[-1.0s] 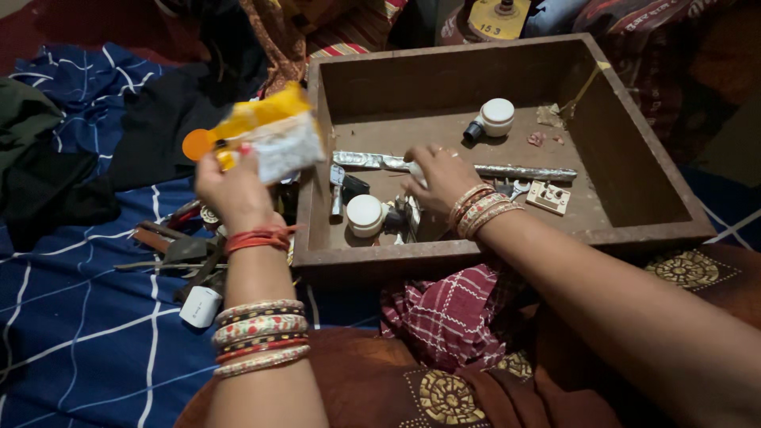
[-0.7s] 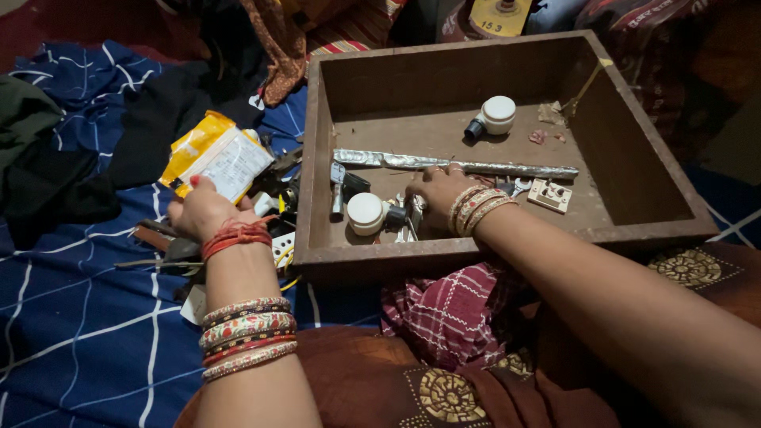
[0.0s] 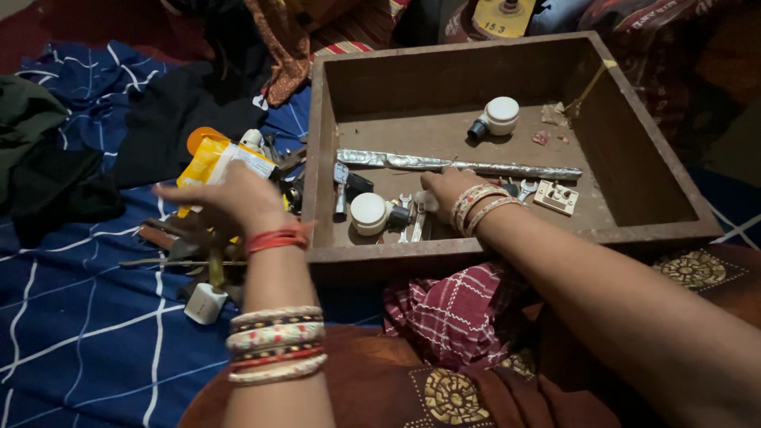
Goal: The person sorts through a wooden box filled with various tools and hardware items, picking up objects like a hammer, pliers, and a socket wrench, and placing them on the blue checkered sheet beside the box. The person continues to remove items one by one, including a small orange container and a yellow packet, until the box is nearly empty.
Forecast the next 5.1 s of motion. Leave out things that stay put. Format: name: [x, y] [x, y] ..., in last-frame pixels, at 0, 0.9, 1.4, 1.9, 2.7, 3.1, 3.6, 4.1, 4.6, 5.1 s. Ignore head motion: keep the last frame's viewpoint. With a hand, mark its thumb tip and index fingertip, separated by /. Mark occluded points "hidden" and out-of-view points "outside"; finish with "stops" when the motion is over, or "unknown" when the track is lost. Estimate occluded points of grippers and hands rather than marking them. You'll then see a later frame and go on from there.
small white item in clear plastic wrap: [426, 201] [365, 145] [224, 165] [209, 192] [212, 244] [249, 308] stops
large steel open-ended wrench: [419, 224] [418, 219] [417, 217] [418, 217] [413, 220] [415, 171] [421, 161] [334, 115] [186, 159] [173, 176]
left hand: [230, 170]/[145, 189] [356, 160]/[346, 148] [215, 168]/[218, 171] [181, 208]/[173, 225] [281, 144]/[193, 125] [384, 158]/[359, 120] [413, 180]/[400, 165] [336, 136]/[326, 148] [210, 166]/[210, 173] [217, 191]/[188, 197]
right hand: [432, 208]/[426, 186] [394, 194]/[398, 138] [427, 230]/[409, 200] [419, 226]/[420, 192] [417, 211]/[418, 202] [436, 146]/[438, 140] [443, 130]/[445, 123] [403, 187]/[406, 164] [406, 241]/[379, 210] [411, 240]/[388, 219]

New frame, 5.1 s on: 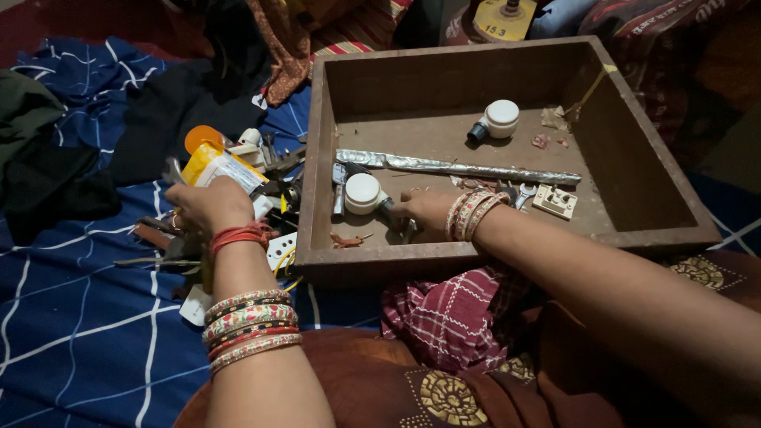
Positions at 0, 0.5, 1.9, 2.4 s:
large steel open-ended wrench: [176, 175] [191, 262] stops
white bulb with black base: [365, 195] [348, 189] hidden hidden
left hand: [220, 190]/[191, 196] [287, 153]/[222, 137] [382, 162]/[376, 151] [384, 159]/[359, 155]
right hand: [413, 242]/[390, 220] [397, 215]/[373, 193] [392, 194]/[379, 177] [382, 214]/[375, 167]

